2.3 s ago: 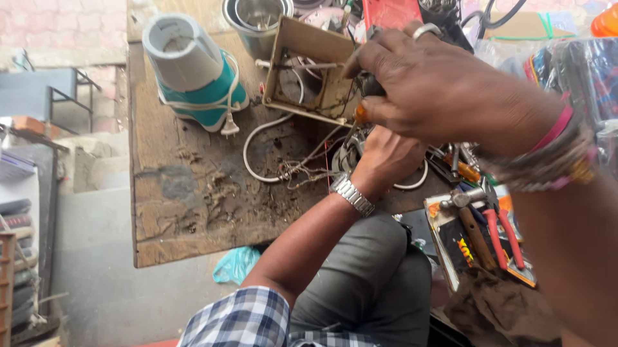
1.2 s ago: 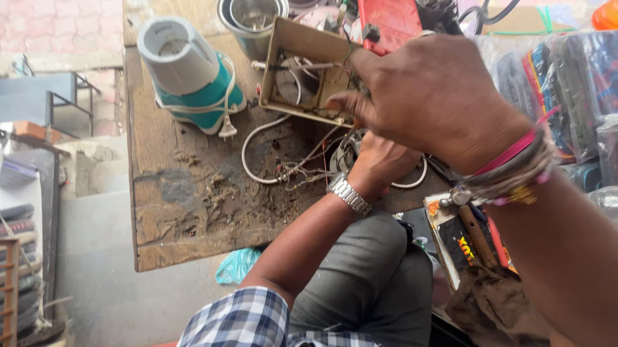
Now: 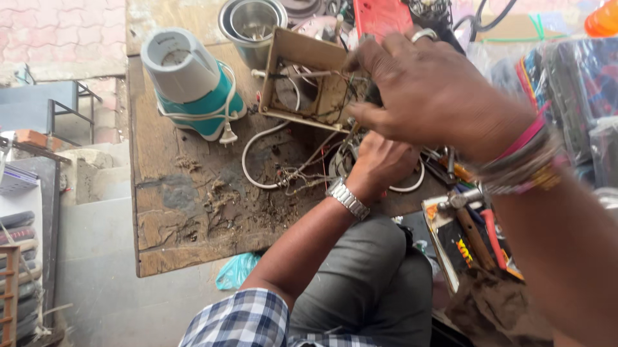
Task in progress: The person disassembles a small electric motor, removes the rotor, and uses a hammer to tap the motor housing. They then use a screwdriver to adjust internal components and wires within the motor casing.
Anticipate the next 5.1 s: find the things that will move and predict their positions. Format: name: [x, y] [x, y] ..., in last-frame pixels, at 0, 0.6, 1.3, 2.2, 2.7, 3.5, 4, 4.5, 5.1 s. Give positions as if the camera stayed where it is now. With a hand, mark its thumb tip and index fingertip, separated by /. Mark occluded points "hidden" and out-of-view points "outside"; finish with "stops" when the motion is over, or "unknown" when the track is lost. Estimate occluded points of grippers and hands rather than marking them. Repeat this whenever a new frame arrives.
screwdriver with black and orange handle: [359, 120] [355, 113] [356, 120] [371, 111] [356, 120] [373, 113] [524, 115] [438, 193] [392, 178]
left hand: [416, 137]/[417, 122] [414, 134]/[419, 116] [413, 136]/[417, 121] [417, 136]/[418, 127] [415, 134]/[418, 120] [416, 139]/[412, 138] [421, 144]/[411, 123] [390, 144]/[386, 138] [282, 213]/[314, 214]
right hand: [345, 111]/[354, 50] [353, 101]/[389, 64] [345, 107]/[372, 79] [373, 95]/[409, 70] [353, 115]/[385, 91] [372, 92]/[419, 73] [529, 153]/[561, 144] [435, 208]/[449, 189] [320, 217]/[313, 210]

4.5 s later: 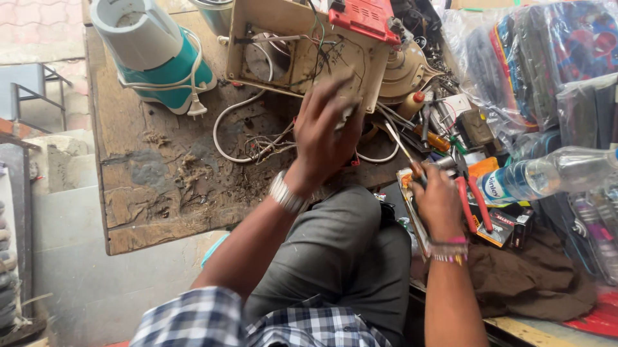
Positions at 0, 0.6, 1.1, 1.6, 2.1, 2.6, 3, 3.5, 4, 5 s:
screwdriver with black and orange handle: [415, 168] [366, 149] [376, 151] [435, 92] [312, 73] [311, 60] [307, 61] [305, 63] [407, 91] [403, 126]
left hand: [357, 107]/[352, 101] [259, 186]/[292, 187] [289, 179]/[272, 139] [330, 161]/[308, 107] [328, 162]/[309, 111] [329, 160]/[310, 111] [328, 163]/[308, 111] [324, 161]/[307, 112] [316, 157]/[296, 119] [320, 164]/[306, 140]
right hand: [412, 182]/[425, 164] [297, 189]/[291, 185] [371, 165]/[383, 148] [472, 71]/[452, 79] [352, 22]/[343, 45] [353, 11]/[333, 31] [349, 19]/[333, 44] [330, 12]/[323, 38] [406, 100]/[433, 77] [602, 100]/[575, 90]

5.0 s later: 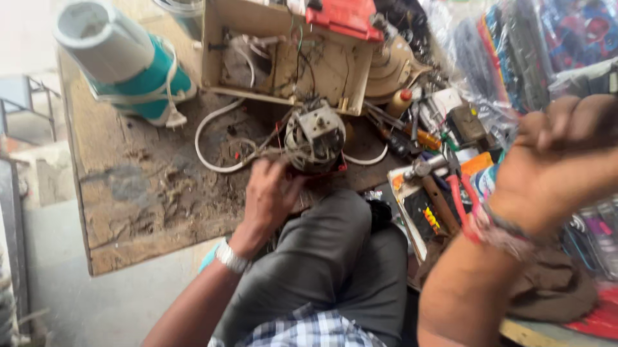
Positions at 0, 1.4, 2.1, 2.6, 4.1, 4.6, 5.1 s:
small metal electric motor: [315, 138] [298, 122] [297, 123] [270, 126] [299, 140] [292, 126] [304, 128]
ball-peen hammer with wooden handle: [437, 196] [437, 196] [437, 196] [426, 180] [357, 145] [405, 155] [417, 191]
left hand: [302, 178]/[286, 154] [304, 135]/[253, 81] [303, 133]/[270, 88] [269, 127]/[259, 102] [286, 137]/[284, 99] [277, 120]/[285, 100] [297, 129]/[279, 90]
right hand: [584, 102]/[555, 92] [307, 166]/[330, 133] [306, 166]/[333, 138] [403, 172]/[424, 155] [351, 164]/[358, 141] [396, 176]/[408, 153] [340, 172]/[345, 149]

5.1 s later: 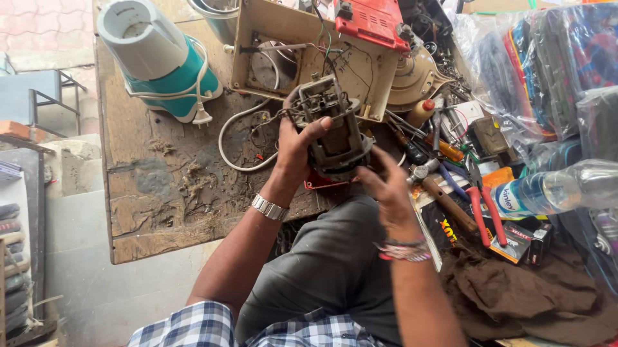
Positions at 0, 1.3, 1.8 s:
left hand: [326, 124]/[309, 87] [325, 147]/[307, 77] [342, 134]/[303, 74]
right hand: [362, 171]/[368, 150] [346, 176]/[348, 153] [365, 179]/[403, 163]

